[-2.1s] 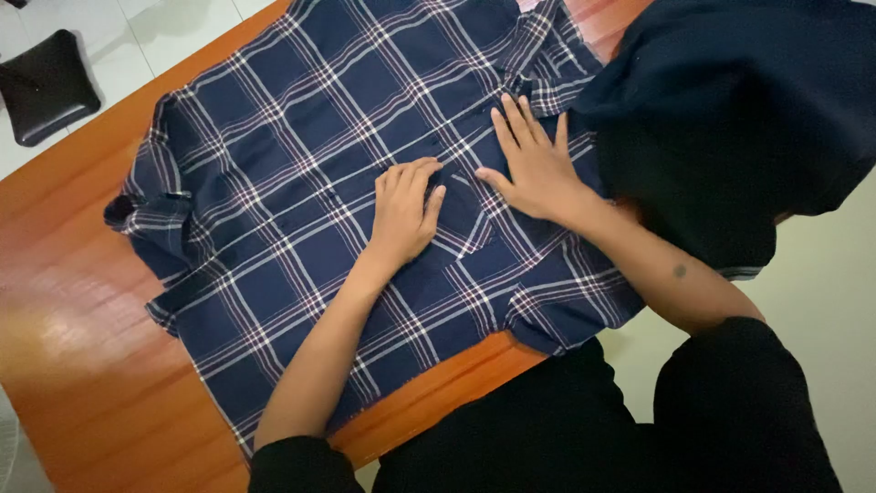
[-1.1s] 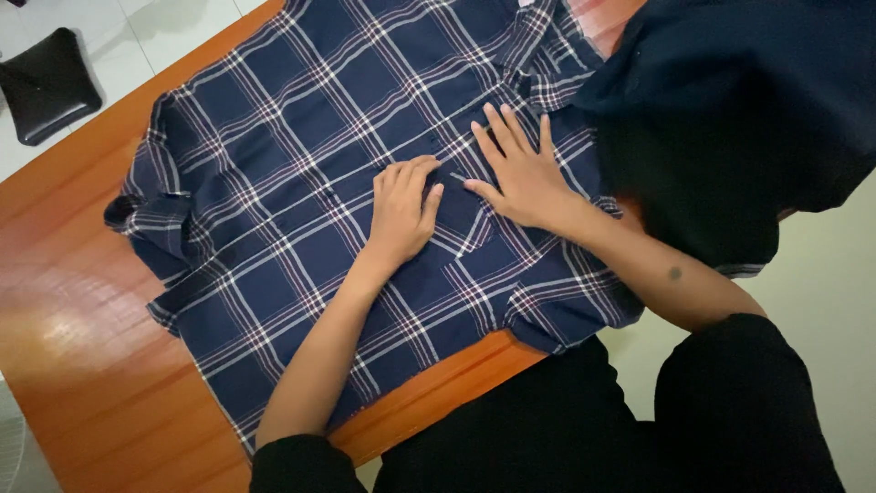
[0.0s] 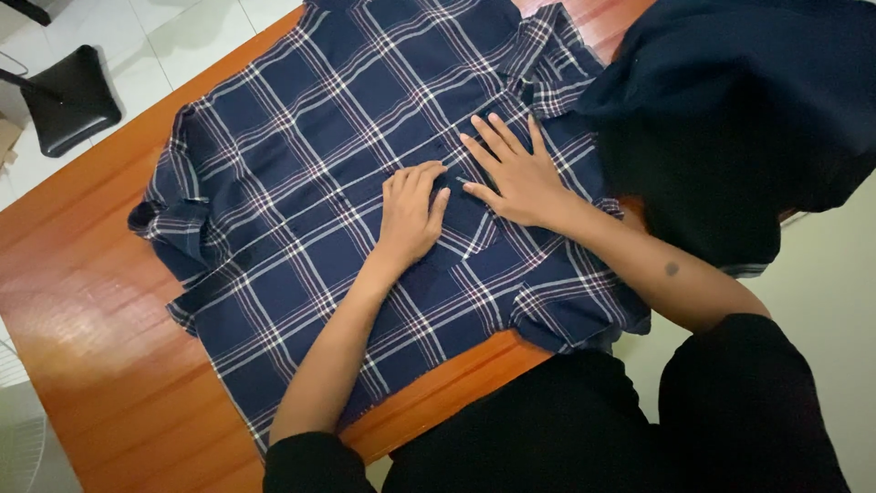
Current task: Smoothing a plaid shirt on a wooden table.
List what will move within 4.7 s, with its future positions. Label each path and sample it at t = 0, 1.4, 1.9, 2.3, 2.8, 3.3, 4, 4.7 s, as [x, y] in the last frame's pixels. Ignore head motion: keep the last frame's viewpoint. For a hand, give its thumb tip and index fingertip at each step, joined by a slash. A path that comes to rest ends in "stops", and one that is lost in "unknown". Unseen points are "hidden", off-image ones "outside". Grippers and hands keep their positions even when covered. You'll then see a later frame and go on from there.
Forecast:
right hand: [468, 184]/[465, 137] [447, 235]/[447, 176] [452, 218]/[455, 163] [483, 167]/[495, 113] [478, 163]/[487, 108] [465, 191]/[466, 142] [482, 169]/[489, 118] [455, 215]/[461, 156]

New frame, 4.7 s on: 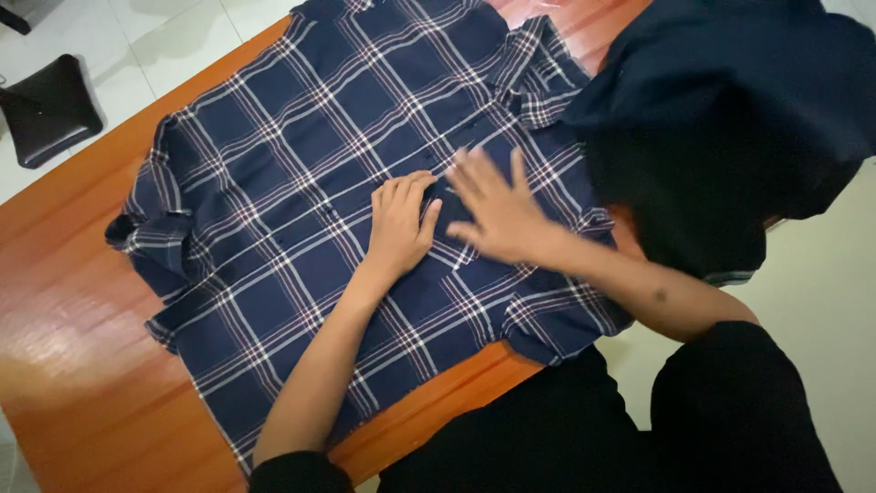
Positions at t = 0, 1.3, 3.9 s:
left hand: [439, 200]/[437, 180] [439, 205]/[438, 183] outside
right hand: [447, 229]/[452, 171] [445, 232]/[441, 188] [455, 210]/[447, 169]

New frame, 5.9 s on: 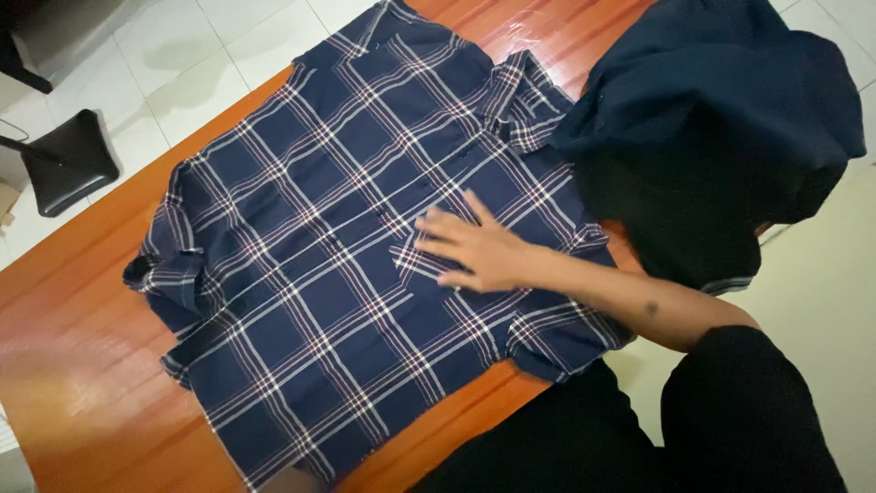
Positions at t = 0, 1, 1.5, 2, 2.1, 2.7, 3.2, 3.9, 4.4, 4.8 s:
navy plaid shirt: [367, 225] [365, 237] stops
left hand: [825, 330]/[854, 282] [417, 224]/[410, 198] stops
right hand: [438, 276]/[417, 239] [441, 277]/[429, 224] [438, 291]/[424, 241] [442, 284]/[429, 235] [446, 261]/[439, 214] [455, 240]/[451, 190] [448, 253]/[441, 201] [454, 230]/[459, 177] [456, 214]/[464, 162] [455, 222]/[456, 171]

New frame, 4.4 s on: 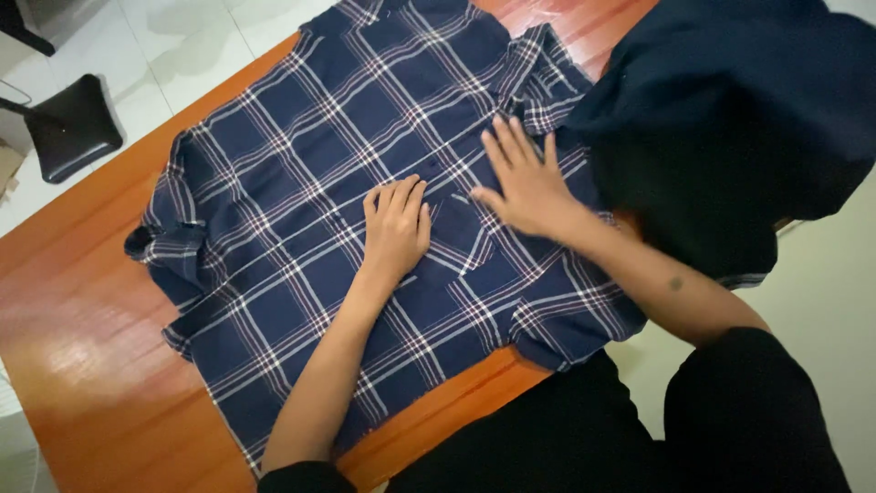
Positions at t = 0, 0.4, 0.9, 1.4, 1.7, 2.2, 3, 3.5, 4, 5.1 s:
right hand: [471, 195]/[483, 140] [469, 202]/[474, 149] [466, 206]/[470, 154] [459, 227]/[458, 173] [449, 245]/[451, 185] [456, 234]/[462, 175] [470, 206]/[472, 155] [459, 222]/[459, 174] [455, 234]/[450, 188] [461, 224]/[458, 174]

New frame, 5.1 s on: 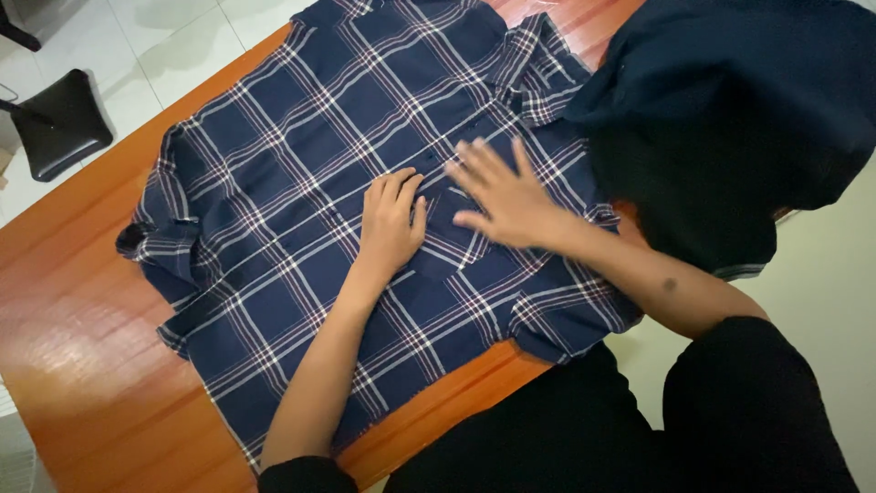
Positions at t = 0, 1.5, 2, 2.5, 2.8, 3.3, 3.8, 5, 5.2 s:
right hand: [456, 217]/[452, 166] [442, 261]/[440, 192] [444, 256]/[442, 183] [443, 255]/[437, 184] [464, 182]/[472, 127] [455, 201]/[459, 145] [449, 216]/[451, 159] [461, 197]/[467, 143] [451, 232]/[452, 173]

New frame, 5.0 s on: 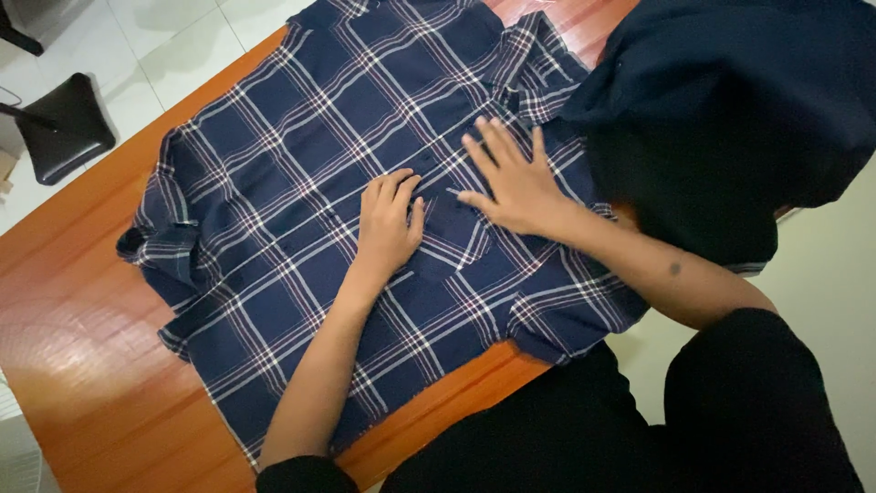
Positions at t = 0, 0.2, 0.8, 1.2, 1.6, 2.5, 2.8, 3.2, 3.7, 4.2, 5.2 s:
right hand: [460, 198]/[465, 144] [450, 233]/[451, 174] [445, 228]/[447, 173] [460, 197]/[468, 141] [453, 205]/[454, 153] [440, 237]/[439, 184] [461, 186]/[469, 132] [447, 233]/[443, 176] [439, 249]/[432, 198] [450, 201]/[459, 145] [462, 187]/[468, 134]

